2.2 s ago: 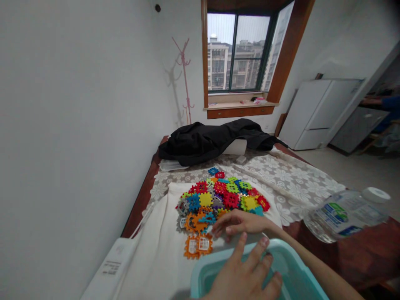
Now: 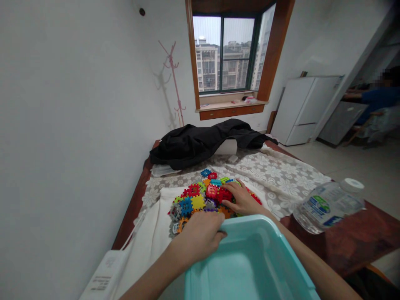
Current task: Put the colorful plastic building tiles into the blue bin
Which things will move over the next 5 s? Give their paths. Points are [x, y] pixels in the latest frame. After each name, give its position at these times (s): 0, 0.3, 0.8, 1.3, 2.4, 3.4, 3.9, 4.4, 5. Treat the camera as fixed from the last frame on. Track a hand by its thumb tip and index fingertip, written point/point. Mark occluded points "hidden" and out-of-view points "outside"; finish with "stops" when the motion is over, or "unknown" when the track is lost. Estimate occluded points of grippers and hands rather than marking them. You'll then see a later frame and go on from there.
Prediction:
bunch of mostly red building tiles: [224, 195] [223, 202] [237, 188] [245, 244] [249, 283] stops
bunch of blue, gray and green building tiles: hidden hidden hidden hidden [234, 188] [252, 228] [257, 240] [250, 271] [250, 271]
right hand: [223, 201]/[220, 189] [226, 202]/[216, 196] [236, 188]/[232, 180] [249, 208]/[235, 208] [232, 189]/[227, 182] [256, 230]/[247, 224] [275, 244]/[252, 243] [225, 217]/[221, 190] [228, 190]/[230, 190]

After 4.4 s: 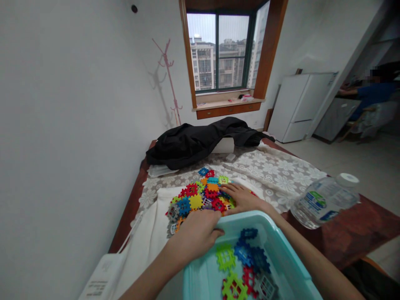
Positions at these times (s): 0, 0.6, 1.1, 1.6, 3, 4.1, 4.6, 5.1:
bunch of red, purple and orange building tiles: hidden [230, 192] [247, 187] [235, 190] [231, 191] [227, 195] [230, 192] [226, 196]
right hand: [224, 216]/[218, 189] [226, 189]/[228, 189] [245, 172]/[246, 183] [228, 191]/[235, 189] [227, 190]/[228, 189] [222, 199]/[223, 195] [226, 192]/[224, 186] [224, 200]/[221, 195]

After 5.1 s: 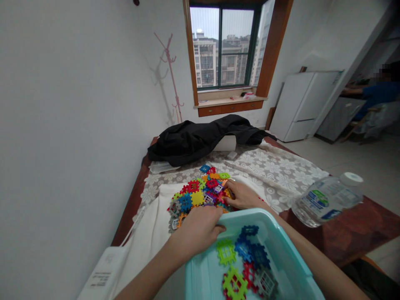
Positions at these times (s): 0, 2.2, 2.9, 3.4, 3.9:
bunch of red, purple and orange building tiles: [227, 193] [227, 195] [243, 180] [268, 192] [264, 251]
right hand: [225, 197]/[222, 191] [222, 205]/[221, 194] [236, 178]/[238, 179] [278, 181]/[263, 185] outside/[257, 274]

